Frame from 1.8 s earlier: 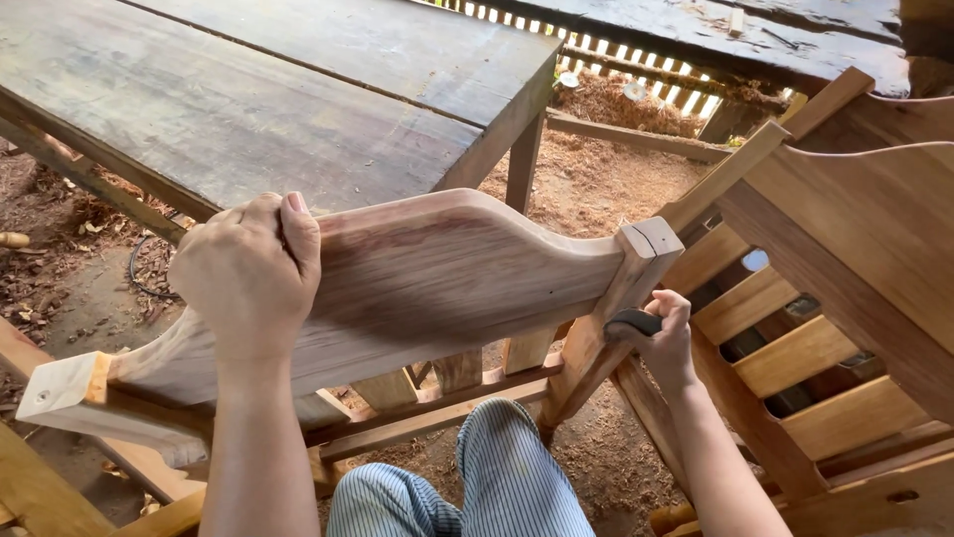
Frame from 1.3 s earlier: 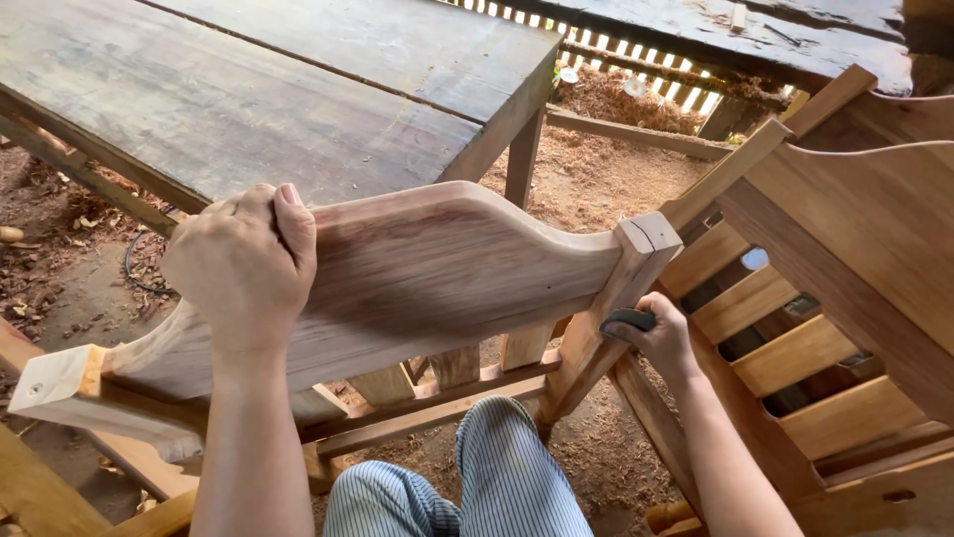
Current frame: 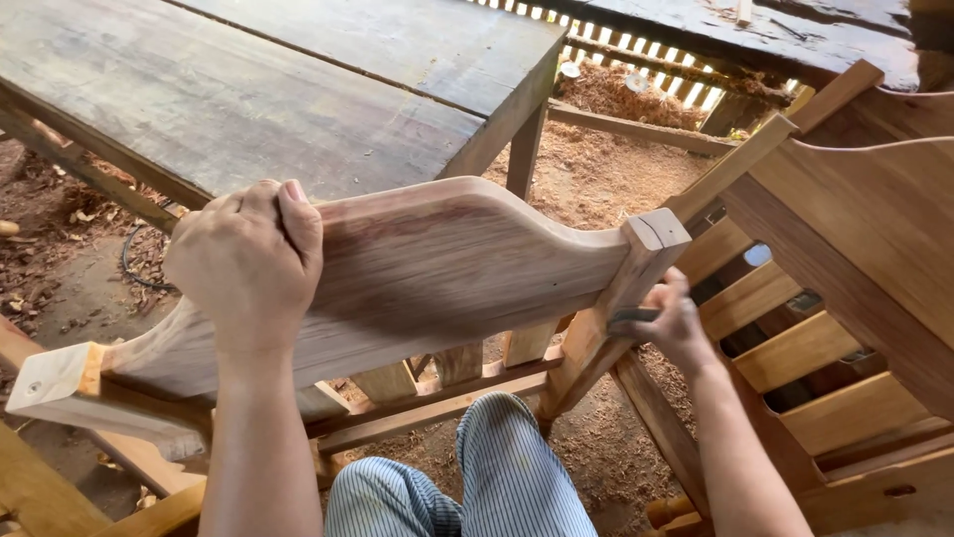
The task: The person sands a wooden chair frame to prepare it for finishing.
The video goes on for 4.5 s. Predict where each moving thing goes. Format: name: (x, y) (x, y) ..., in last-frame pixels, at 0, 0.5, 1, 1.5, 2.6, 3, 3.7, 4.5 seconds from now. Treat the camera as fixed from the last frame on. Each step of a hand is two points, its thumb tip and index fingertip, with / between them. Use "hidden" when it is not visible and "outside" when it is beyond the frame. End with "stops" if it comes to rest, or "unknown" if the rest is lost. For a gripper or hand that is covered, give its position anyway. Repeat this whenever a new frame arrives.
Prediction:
gray sandpaper piece: (634, 316) (707, 311) (678, 354) (666, 281) (692, 221) (668, 264) hidden hidden
right hand: (621, 304)/(643, 275) (705, 309)/(707, 317) (675, 352)/(680, 342) (673, 282)/(664, 256) (790, 273)/(667, 203) (767, 282)/(654, 251) (736, 276)/(652, 225) (750, 255)/(644, 229)

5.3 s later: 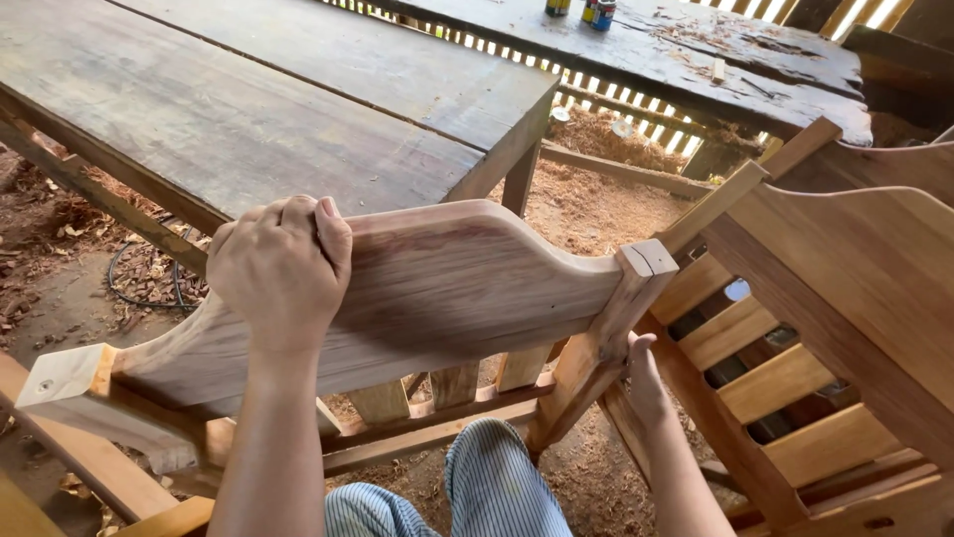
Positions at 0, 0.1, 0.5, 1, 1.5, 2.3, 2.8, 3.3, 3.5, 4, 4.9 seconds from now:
gray sandpaper piece: hidden hidden hidden hidden (613, 350) (646, 363) (665, 371) (635, 409) (616, 408) (620, 335) (672, 263)
unfinished wooden chair frame: (411, 327) (413, 331) (407, 326) (409, 330) (413, 327) (411, 320) (394, 318) (357, 321) (341, 319) (380, 326) (419, 327)
left hand: (317, 196)/(311, 235) (315, 196)/(309, 235) (314, 199)/(311, 230) (323, 199)/(317, 226) (319, 200)/(313, 236) (291, 193)/(284, 221) (276, 208)/(281, 228) (254, 216)/(267, 240) (253, 218)/(265, 233) (255, 226)/(268, 247) (302, 213)/(301, 239)
right hand: (655, 334)/(615, 312) (677, 326)/(610, 306) (664, 333)/(621, 314) (678, 321)/(622, 307) (694, 316)/(613, 298) (671, 305)/(618, 291) (667, 346)/(659, 345) (626, 395)/(622, 398) (613, 423)/(620, 428) (627, 333)/(607, 337) (671, 292)/(646, 268)

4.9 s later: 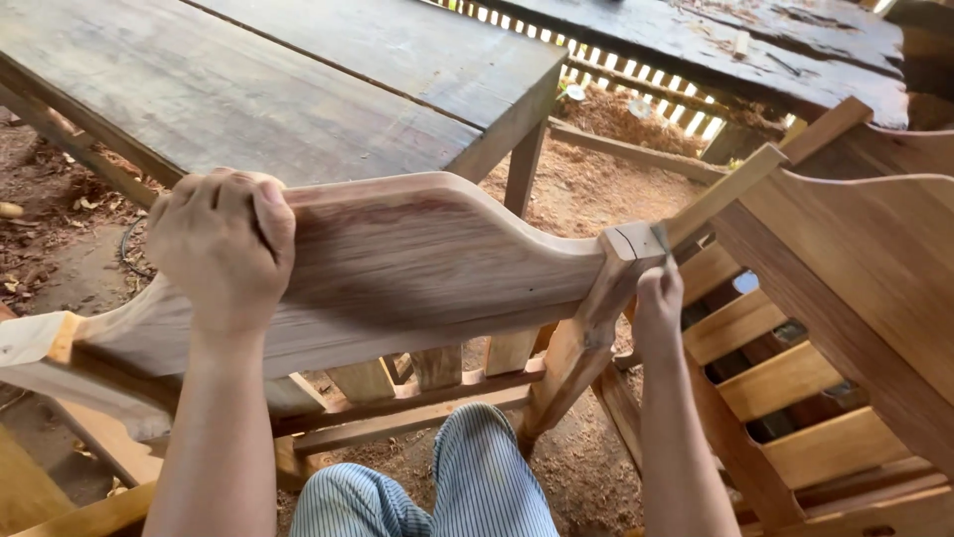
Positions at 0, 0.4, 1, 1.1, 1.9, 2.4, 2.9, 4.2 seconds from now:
gray sandpaper piece: (659, 242) (668, 229) (677, 232) (679, 230) (666, 223) (673, 226) (675, 225) (660, 230)
unfinished wooden chair frame: (380, 303) (377, 295) (387, 308) (391, 301) (376, 328) (398, 325) (370, 321) (367, 325)
left hand: (247, 180)/(255, 208) (246, 176)/(255, 199) (277, 186)/(277, 209) (275, 184)/(276, 205) (551, 223)/(529, 230) (496, 263)/(531, 224) (221, 213)/(253, 231) (60, 314)/(88, 302)
right hand: (654, 272)/(633, 247) (670, 254)/(651, 260) (667, 235)/(667, 210) (667, 232)/(666, 208) (660, 229)/(657, 204) (666, 233)/(659, 210) (664, 232)/(659, 209) (642, 224)/(647, 208)

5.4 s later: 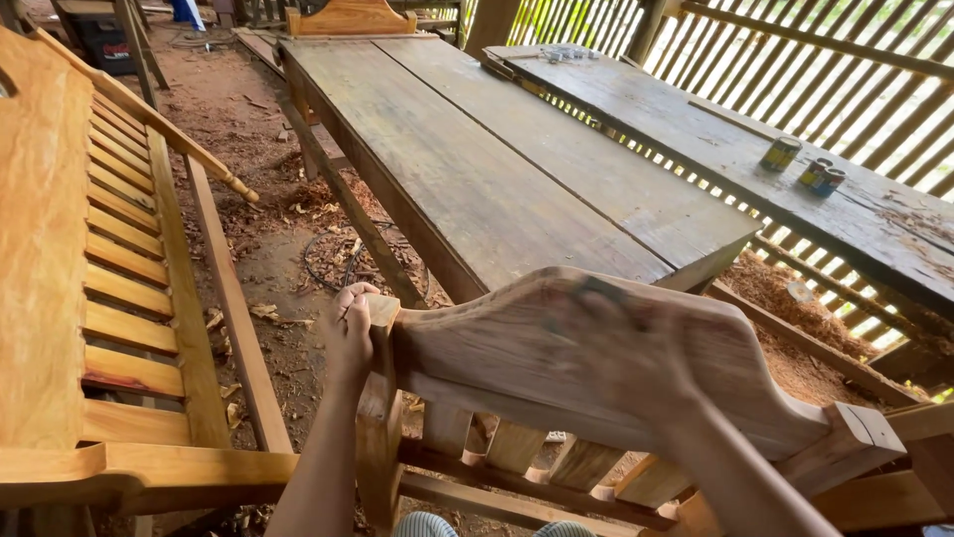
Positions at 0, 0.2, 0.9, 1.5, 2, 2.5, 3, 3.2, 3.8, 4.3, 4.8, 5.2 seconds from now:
gray sandpaper piece: (599, 303) (705, 334) (596, 347) (497, 290) (509, 273) (509, 272) (492, 272) (494, 266) (422, 308) (519, 274) (503, 284) (513, 277)
unfinished wooden chair frame: (584, 395) (590, 395) (586, 387) (594, 391) (597, 394) (602, 399) (591, 395) (590, 391) (605, 403) stops
left hand: (361, 303)/(378, 297) (360, 303)/(378, 299) (356, 294)/(379, 294) (353, 298)/(373, 295) (356, 296)/(376, 291) (356, 296)/(378, 293) (374, 294)/(371, 263) (510, 320)/(468, 243) (427, 330)/(427, 318) (478, 332)/(506, 286) (473, 328)/(493, 291) (478, 338)/(501, 283)
right hand: (556, 380)/(551, 312) (635, 390)/(649, 326) (565, 433)/(546, 357) (491, 349)/(459, 323) (477, 329)/(465, 303) (487, 326)/(472, 315) (504, 306)/(486, 294) (503, 304)/(496, 297) (616, 309)/(656, 306) (608, 302)/(657, 304) stops

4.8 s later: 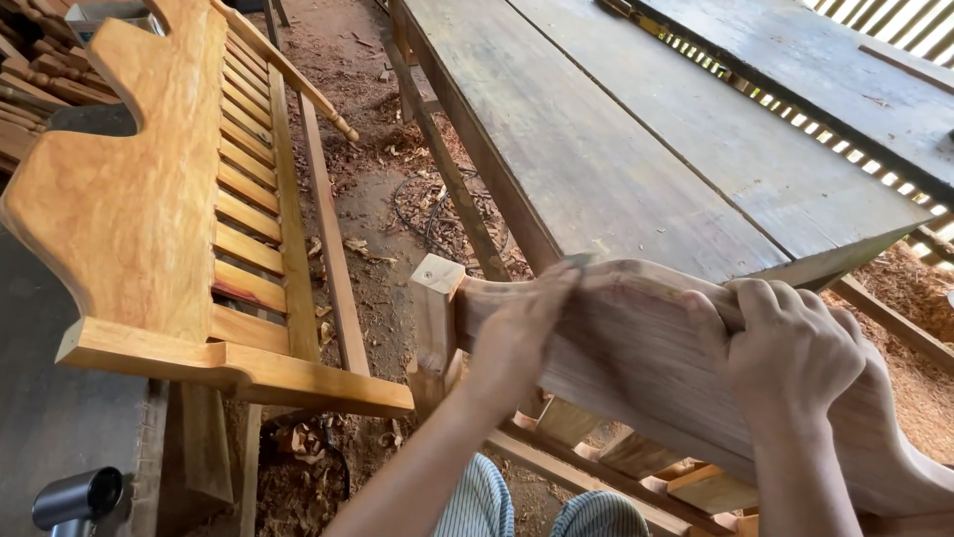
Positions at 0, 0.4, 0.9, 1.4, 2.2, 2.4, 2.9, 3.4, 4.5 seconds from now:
gray sandpaper piece: (575, 264) (588, 258) (559, 257) (559, 259) (527, 258) (594, 245) (586, 252) (585, 261) (497, 265)
unfinished wooden chair frame: (663, 406) (665, 404) (662, 390) stops
left hand: (537, 304)/(564, 270) (541, 316)/(573, 263) (530, 308)/(556, 267) (531, 302)/(551, 267) (505, 294)/(524, 267) (551, 292)/(582, 255) (546, 299)/(575, 269) (550, 300)/(574, 275) (497, 284)/(516, 264)
right hand: (689, 297)/(749, 313) (693, 298)/(747, 312) (701, 288)/(753, 307) (702, 283)/(753, 305) (700, 286)/(748, 310) (696, 286)/(747, 307) (695, 285)/(746, 310) (699, 284)/(747, 306) (711, 276)/(751, 296)

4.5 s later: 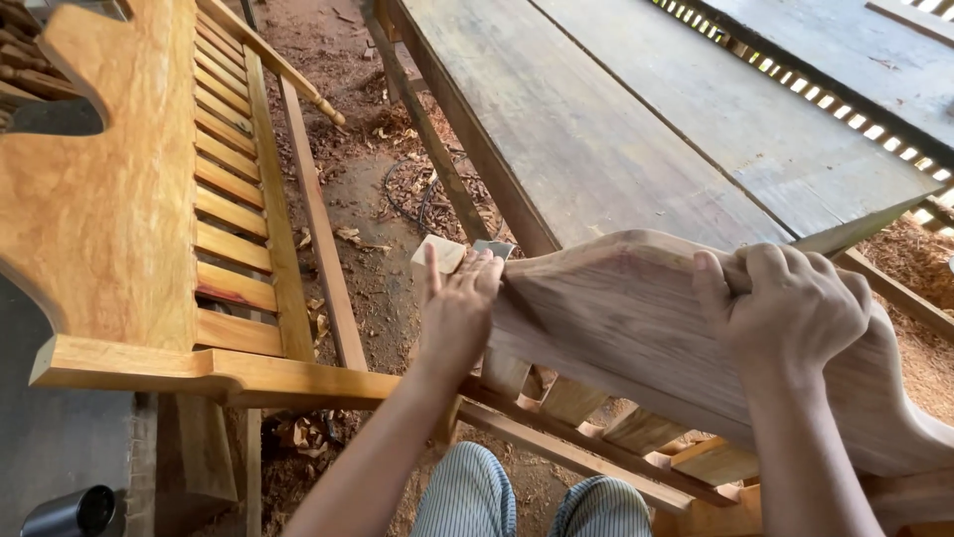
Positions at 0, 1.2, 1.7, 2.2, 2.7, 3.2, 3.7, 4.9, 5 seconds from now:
gray sandpaper piece: (492, 252) (674, 223) (667, 223) (616, 219) (555, 230) (544, 234) (539, 226) (696, 243) (664, 255)
left hand: (492, 272)/(511, 251) (611, 261)/(663, 241) (606, 268)/(655, 244) (586, 283)/(623, 232) (537, 289)/(562, 237) (521, 286)/(554, 245) (521, 279)/(548, 235) (635, 295)/(671, 262) (610, 296)/(659, 277)
right hand: (712, 258)/(754, 276) (709, 258)/(740, 276) (703, 266)/(741, 275) (709, 260)/(741, 280) (719, 254)/(744, 274) (720, 260)/(746, 275) (720, 239)/(748, 271) (717, 257)/(743, 267) (714, 266)/(739, 259)

